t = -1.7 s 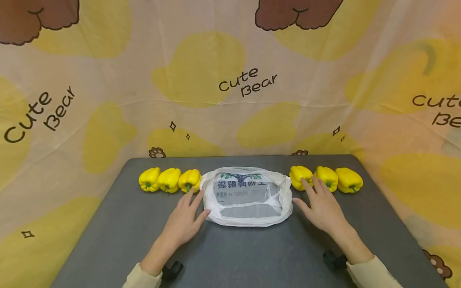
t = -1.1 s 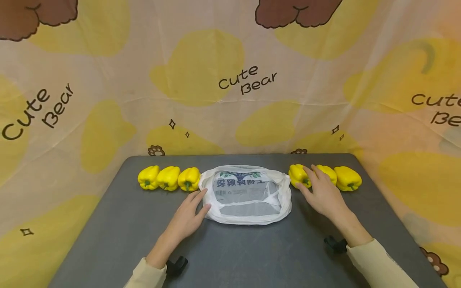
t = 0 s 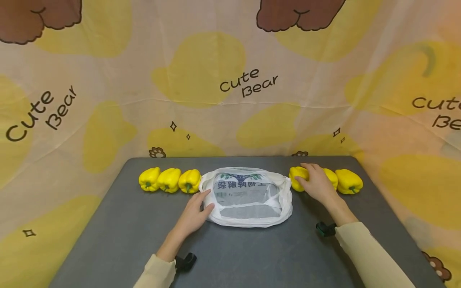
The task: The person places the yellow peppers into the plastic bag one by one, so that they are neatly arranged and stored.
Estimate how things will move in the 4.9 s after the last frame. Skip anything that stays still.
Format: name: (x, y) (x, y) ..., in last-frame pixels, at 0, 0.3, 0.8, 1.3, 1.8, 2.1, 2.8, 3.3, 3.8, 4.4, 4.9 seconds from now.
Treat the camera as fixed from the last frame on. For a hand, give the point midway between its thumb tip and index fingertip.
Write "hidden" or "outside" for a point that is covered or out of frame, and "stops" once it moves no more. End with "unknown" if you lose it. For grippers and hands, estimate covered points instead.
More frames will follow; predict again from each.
yellow bell pepper: (300, 178) (298, 178) (299, 175) (295, 166) (276, 163) (266, 164) (244, 170) (231, 176) (223, 182) stops
right hand: (297, 172) (293, 173) (294, 171) (290, 163) (271, 160) (260, 161) (238, 167) (225, 172) (218, 176) (219, 177) (232, 174)

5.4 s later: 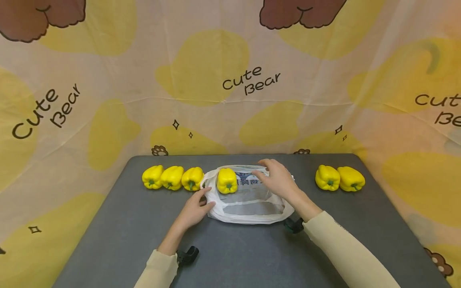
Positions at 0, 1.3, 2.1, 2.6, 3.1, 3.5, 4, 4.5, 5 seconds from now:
yellow bell pepper: (327, 178) hidden (326, 177) (324, 177) (320, 176) (316, 175) (306, 168) (293, 161) (276, 161)
right hand: (253, 168) (304, 163) (326, 168) (319, 171) (314, 171) (310, 170) (301, 164) (288, 158) (271, 158)

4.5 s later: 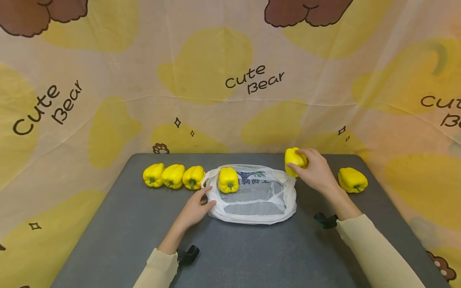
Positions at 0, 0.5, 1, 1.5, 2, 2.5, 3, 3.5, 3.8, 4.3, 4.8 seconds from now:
yellow bell pepper: (295, 162) (278, 161) (264, 167) (254, 173) (249, 176) stops
right hand: (291, 159) (274, 158) (260, 163) (250, 169) (244, 171) (242, 173) (254, 170) (275, 168) (294, 167) (324, 167) (347, 167)

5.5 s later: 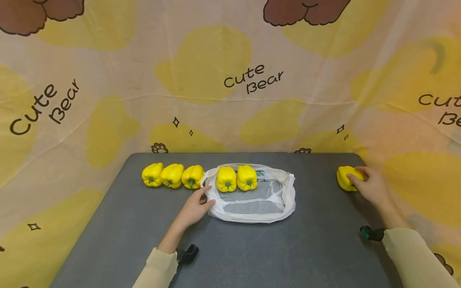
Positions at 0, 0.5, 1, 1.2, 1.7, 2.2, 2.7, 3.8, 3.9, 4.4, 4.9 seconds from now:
yellow bell pepper: (349, 178) (344, 177) (332, 174) (326, 172) (312, 168) (303, 159) (289, 157) (270, 173) (269, 174) (267, 177) (267, 178)
right hand: (350, 172) (341, 171) (329, 168) (323, 167) (309, 163) (300, 155) (287, 152) (267, 166) (265, 167) (263, 169) (268, 169)

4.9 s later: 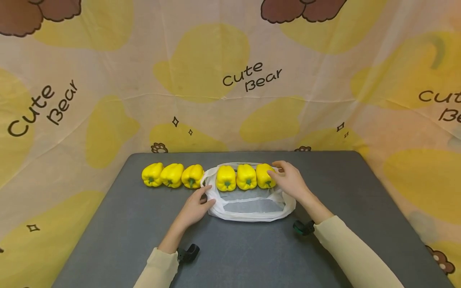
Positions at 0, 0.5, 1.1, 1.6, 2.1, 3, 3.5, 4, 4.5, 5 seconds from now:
right hand: (268, 168) (283, 169) (286, 180) (281, 185) stops

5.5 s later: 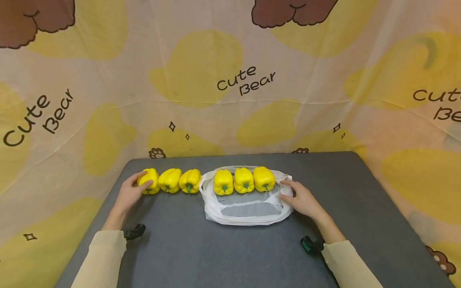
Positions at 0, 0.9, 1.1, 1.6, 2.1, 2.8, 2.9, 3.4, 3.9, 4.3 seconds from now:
yellow bell pepper: (148, 181) (148, 167) (153, 165) (168, 162) (188, 164) (214, 169) (218, 171) (237, 177) (253, 186) (258, 197)
left hand: (146, 175) (144, 164) (150, 161) (166, 158) (186, 161) (214, 169) (218, 170) (238, 176) (254, 184) (259, 193)

